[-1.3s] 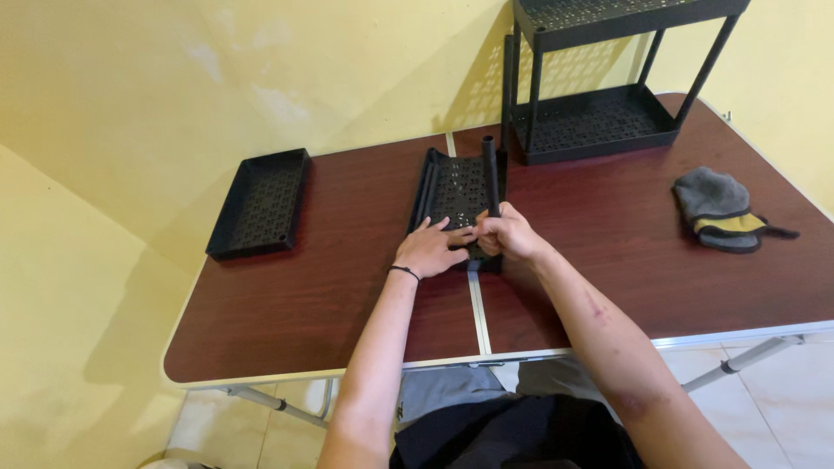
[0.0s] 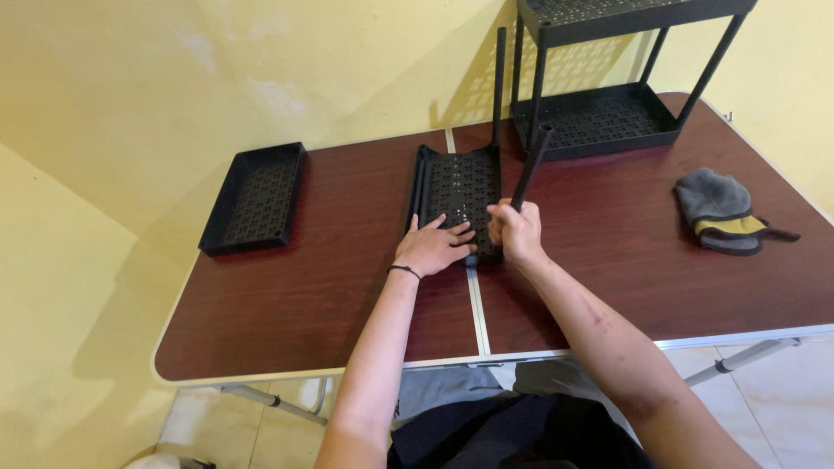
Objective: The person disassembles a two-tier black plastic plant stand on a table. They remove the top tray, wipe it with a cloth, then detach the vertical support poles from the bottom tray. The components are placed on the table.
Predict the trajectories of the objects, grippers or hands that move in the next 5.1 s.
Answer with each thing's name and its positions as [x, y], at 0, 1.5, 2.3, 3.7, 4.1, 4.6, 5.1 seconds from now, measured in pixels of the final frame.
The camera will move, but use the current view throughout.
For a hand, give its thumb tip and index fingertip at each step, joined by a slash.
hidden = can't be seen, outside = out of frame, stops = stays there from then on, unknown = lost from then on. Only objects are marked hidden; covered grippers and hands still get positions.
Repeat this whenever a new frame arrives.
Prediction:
black perforated tray with notched end: [459, 198] [451, 206] [455, 198] [443, 225] [444, 225] [435, 236] [433, 228]
black support pole: [524, 185] [457, 174] [409, 205] stops
left hand: [473, 252]/[475, 237] [421, 206]/[405, 201] [438, 234]/[405, 206] [408, 254]/[391, 237] [410, 257]/[390, 238] [387, 265]/[384, 223] [459, 292]/[462, 252]
right hand: [495, 208]/[510, 224] [463, 213]/[481, 184] [458, 209]/[456, 201] [480, 231]/[484, 226] [480, 232]/[484, 226] [476, 244]/[479, 232] [512, 195]/[536, 155]

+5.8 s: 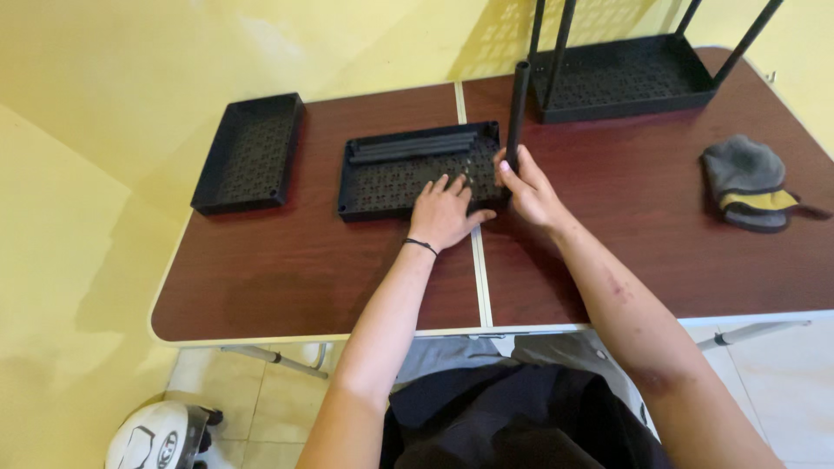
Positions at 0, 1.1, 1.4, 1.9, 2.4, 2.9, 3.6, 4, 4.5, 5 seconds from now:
black perforated tray with notched end: [420, 172] [432, 169] [435, 171] [439, 176] [433, 175] [449, 183] [451, 184] [453, 182] [454, 186] [429, 201]
black support pole: [515, 128] [546, 142] [545, 136] [558, 139] [485, 100] [429, 169] stops
left hand: [492, 214]/[467, 185] [494, 215]/[489, 199] [498, 215]/[495, 199] [498, 220]/[495, 207] [468, 195]/[451, 175] [393, 188]/[364, 168] [398, 203]/[381, 175] [407, 198]/[376, 164] [404, 197]/[369, 166] [379, 207]/[341, 172]
right hand: [500, 161]/[496, 160] [518, 151]/[516, 177] [519, 150]/[516, 175] [531, 151]/[542, 166] [503, 156]/[504, 129] [505, 168]/[511, 134] [514, 159]/[532, 149] [517, 163]/[532, 148] [516, 164]/[534, 146] [479, 188]/[496, 153]

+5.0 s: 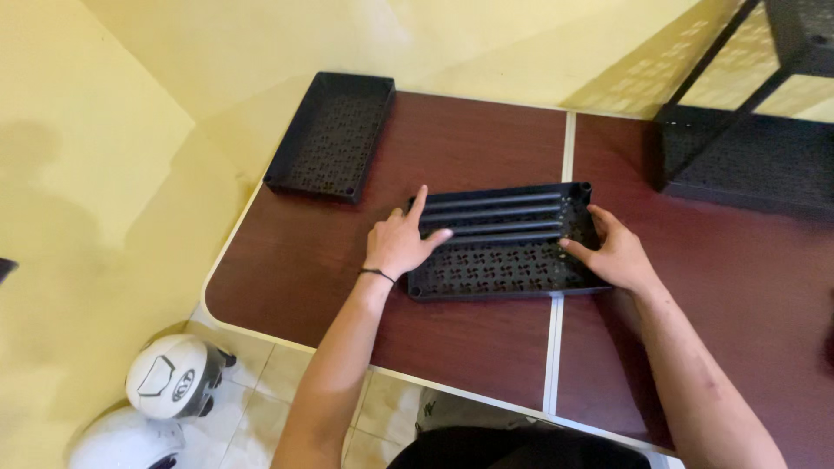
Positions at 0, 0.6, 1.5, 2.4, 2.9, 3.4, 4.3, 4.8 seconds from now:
black perforated tray with notched end: [503, 242] [486, 233] [469, 198] [333, 129] [321, 140] stops
left hand: [447, 236]/[416, 182] [446, 232]/[420, 196] [438, 221]/[401, 184] [263, 143]/[262, 147] [280, 158]/[264, 155] [286, 160]/[270, 160] [292, 160]/[276, 153] [545, 165]/[538, 143]
right hand: [564, 245]/[594, 206] [557, 218]/[583, 211] [505, 211]/[529, 174] [384, 149]/[402, 117] [365, 157]/[386, 130] [363, 153]/[383, 128] [385, 158]/[402, 137] [628, 200]/[633, 191]

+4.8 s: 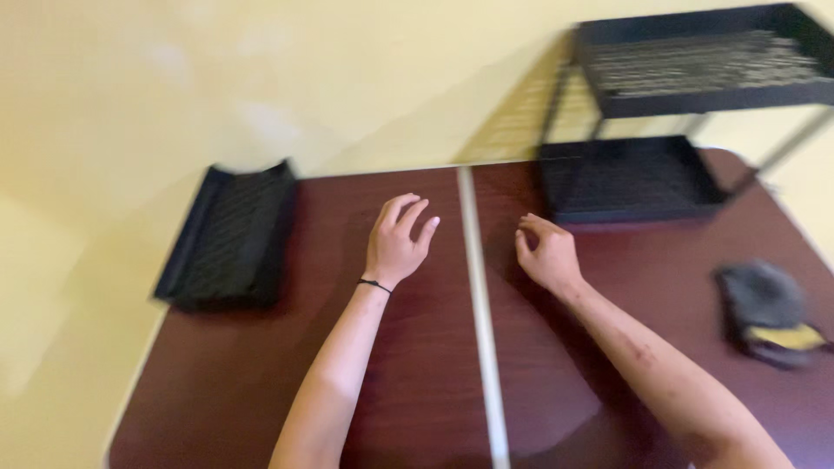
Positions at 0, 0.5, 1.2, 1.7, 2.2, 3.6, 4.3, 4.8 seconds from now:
two-tier black plastic plant stand: [665, 115] [670, 108] [575, 165] [526, 236] [511, 269] [506, 264] [508, 261] [508, 250]
left hand: [436, 220]/[426, 202] [566, 185]/[554, 170] [451, 197]/[460, 204] [378, 229]/[378, 209] [377, 253]/[350, 209] [441, 282]/[359, 217] [443, 266]/[364, 229] [444, 261]/[366, 228]
right hand: [520, 231]/[522, 222] [732, 178]/[796, 159] [682, 182]/[662, 201] [671, 231]/[643, 233] [642, 250]/[619, 262] [588, 241]/[624, 263] [603, 237]/[630, 264] [609, 221]/[628, 257]

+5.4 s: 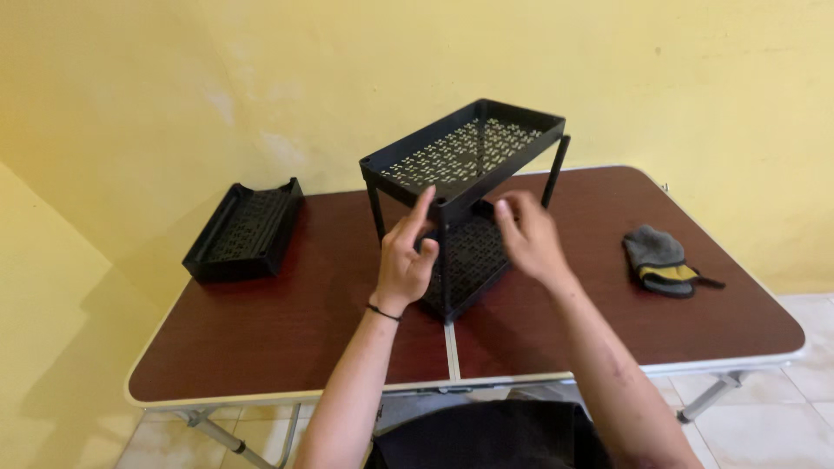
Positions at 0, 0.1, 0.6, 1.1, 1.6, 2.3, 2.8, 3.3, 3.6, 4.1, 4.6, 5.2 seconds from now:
two-tier black plastic plant stand: [461, 195] [462, 196] [460, 197] [474, 206] [470, 205] [465, 201] [444, 196] [452, 199] [451, 198] [450, 197] [452, 188] [458, 179]
left hand: [430, 241]/[425, 189] [434, 229]/[425, 182] [406, 186]/[379, 168] [448, 209]/[421, 202] [465, 228]/[438, 202] [466, 225]/[441, 195] [443, 196]/[416, 166] [443, 208]/[405, 185] [454, 217]/[403, 197] [454, 212]/[397, 201] [423, 195]/[379, 171] [440, 187]/[421, 181]
right hand: [502, 208]/[506, 203] [483, 229]/[472, 220] [472, 237]/[460, 235] [521, 224]/[514, 229] [512, 213]/[510, 220] [526, 204]/[523, 218] [507, 224]/[512, 217] [531, 201]/[527, 204] [533, 195]/[530, 192] [526, 190]/[529, 199] [535, 177]/[535, 190] [447, 212]/[449, 198]

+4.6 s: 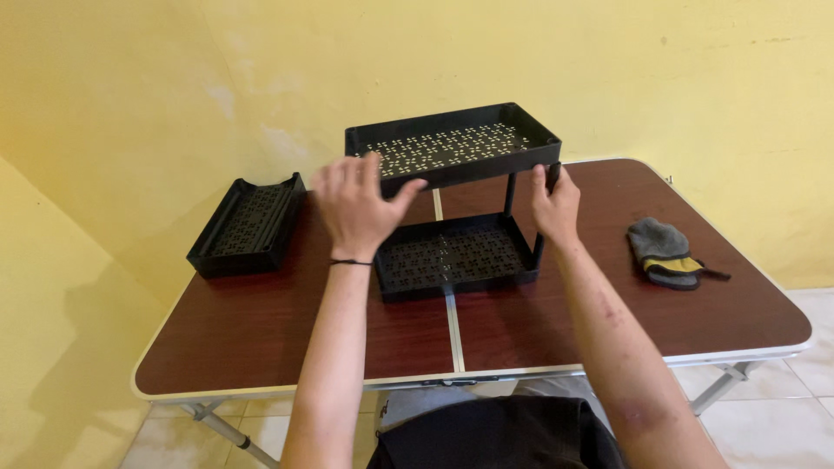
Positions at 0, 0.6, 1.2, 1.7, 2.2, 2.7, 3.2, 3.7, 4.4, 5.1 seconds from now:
left hand: [425, 186]/[381, 163] [442, 177]/[423, 171] [449, 198]/[407, 179] [460, 192]/[415, 180] [456, 182]/[414, 179] [455, 183]/[413, 178] [452, 181]/[411, 177] [447, 181]/[407, 175] [452, 184]/[413, 176] [458, 175]/[437, 169]
right hand: [537, 167]/[537, 179] [449, 202]/[450, 188] [480, 192]/[471, 206] [484, 182]/[480, 198] [483, 180]/[480, 200] [464, 185]/[486, 198] [463, 183]/[483, 196] [466, 182]/[474, 190] [466, 178]/[483, 198] [490, 171]/[492, 180]

